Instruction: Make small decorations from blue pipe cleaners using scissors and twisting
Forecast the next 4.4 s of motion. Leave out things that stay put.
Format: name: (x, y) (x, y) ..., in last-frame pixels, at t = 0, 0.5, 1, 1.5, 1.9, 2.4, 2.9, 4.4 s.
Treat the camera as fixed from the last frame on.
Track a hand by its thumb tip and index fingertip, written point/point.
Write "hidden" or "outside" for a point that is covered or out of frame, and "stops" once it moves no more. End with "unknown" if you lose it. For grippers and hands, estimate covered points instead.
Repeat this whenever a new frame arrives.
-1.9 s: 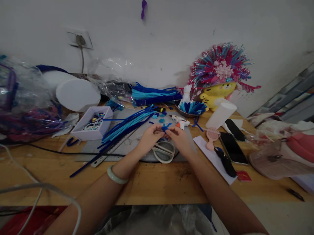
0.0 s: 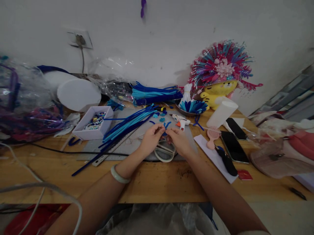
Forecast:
small dark blue pipe cleaner bow: (165, 132) (166, 131) (164, 130) (164, 128) (164, 129) (166, 129) (156, 122) (149, 120)
white-handled scissors: (164, 149) (164, 149) (164, 149) (164, 149) (164, 149) (164, 149) (160, 148) (161, 138)
left hand: (165, 129)/(165, 130) (165, 130)/(164, 129) (164, 132)/(163, 131) (164, 129)/(163, 129) (164, 131)/(163, 132) (164, 127)/(163, 130) (157, 122)/(154, 124) (148, 121)/(149, 121)
right hand: (166, 131)/(168, 135) (168, 128)/(169, 131) (165, 130)/(166, 134) (165, 128)/(165, 131) (164, 132)/(165, 135) (168, 128)/(167, 134) (157, 151)/(163, 148) (154, 146)/(157, 145)

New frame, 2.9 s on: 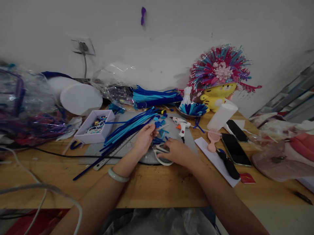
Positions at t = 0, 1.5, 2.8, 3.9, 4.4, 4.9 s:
small dark blue pipe cleaner bow: (156, 125) (149, 123) (153, 126) (157, 129) (145, 124) (151, 126)
white-handled scissors: (161, 151) (161, 142) (164, 141) (169, 136) (161, 147) (164, 147)
left hand: (157, 125)/(155, 127) (149, 124)/(149, 124) (155, 130)/(155, 129) (156, 129)/(155, 128) (144, 120)/(145, 118) (151, 125)/(150, 126)
right hand: (158, 155)/(164, 151) (155, 149)/(158, 148) (155, 146)/(162, 150) (160, 139)/(167, 147) (160, 146)/(163, 146) (167, 103)/(166, 103)

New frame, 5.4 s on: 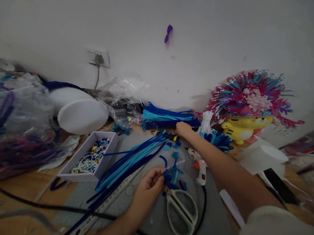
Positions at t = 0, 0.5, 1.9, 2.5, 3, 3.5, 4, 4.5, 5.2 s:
small dark blue pipe cleaner bow: (167, 177) (166, 176) (168, 179) (167, 178) (169, 181) (166, 175) (166, 176) (178, 194) (176, 194)
left hand: (167, 177)/(166, 175) (167, 175)/(165, 175) (170, 177)/(166, 177) (170, 177)/(167, 177) (170, 179)/(168, 178) (167, 174)/(165, 172) (165, 177)/(163, 173) (178, 190)/(177, 194) (175, 198)/(172, 202)
right hand: (177, 131)/(177, 129) (187, 126)/(185, 128) (185, 115)/(185, 113) (162, 132)/(162, 130) (155, 125)/(153, 126) (161, 131)/(159, 130) (167, 177)/(164, 174) (180, 194)/(179, 188) (179, 196)/(179, 194)

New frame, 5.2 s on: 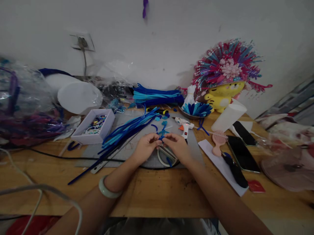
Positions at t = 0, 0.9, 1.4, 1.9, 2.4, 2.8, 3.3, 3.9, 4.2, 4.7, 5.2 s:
small dark blue pipe cleaner bow: (161, 139) (160, 139) (161, 140) (161, 136) (162, 137) (162, 139) (163, 139) (163, 140) (162, 140) (160, 139) (150, 113)
left hand: (161, 141)/(158, 144) (159, 143)/(157, 147) (161, 143)/(158, 147) (160, 135)/(159, 138) (161, 137)/(159, 143) (162, 140)/(160, 144) (162, 138)/(161, 136) (162, 139)/(161, 145) (162, 138)/(161, 143) (161, 141)/(158, 148) (147, 126)/(145, 115)
right hand: (163, 139)/(163, 139) (162, 141)/(158, 140) (162, 141)/(162, 146) (164, 137)/(163, 136) (165, 136)/(164, 137) (163, 138)/(163, 141) (164, 137)/(162, 140) (163, 140)/(163, 142) (163, 138)/(163, 141) (163, 139)/(162, 143) (165, 116)/(164, 117)

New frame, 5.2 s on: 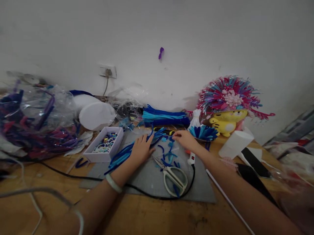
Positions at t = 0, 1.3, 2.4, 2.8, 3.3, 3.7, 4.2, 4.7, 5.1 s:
loose bunch of long blue pipe cleaners: (132, 150) (131, 137) stops
yellow and black pliers: (168, 133) (168, 133) (155, 125) (165, 122) (161, 117) stops
small dark blue pipe cleaner petal: hidden hidden hidden hidden (171, 134) (162, 131) (155, 131) stops
small dark blue pipe cleaner petal: hidden (166, 137) (166, 137) (166, 137) (166, 137) (166, 137) (166, 137) (161, 133) (159, 131)
left hand: (155, 148)/(153, 136) (134, 137)/(133, 138) stops
right hand: (173, 139)/(171, 140) (179, 129)/(179, 132) (157, 130)/(156, 131) (172, 128)/(171, 126) (175, 136)/(171, 135) (162, 131)/(161, 131) (161, 132)/(160, 132) (162, 134)/(161, 133) (158, 130)/(158, 130)

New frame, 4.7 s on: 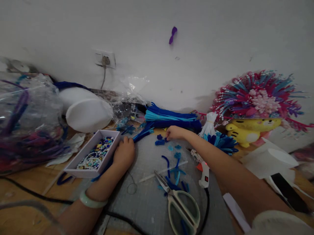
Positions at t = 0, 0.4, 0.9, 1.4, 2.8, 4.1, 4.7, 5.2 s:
right hand: (168, 141)/(166, 140) (163, 136)/(163, 135) (162, 141)/(166, 140) (156, 145)/(158, 141) (167, 136)/(161, 135) (172, 139)/(170, 139) (178, 157)/(174, 154) (176, 151)/(175, 149)

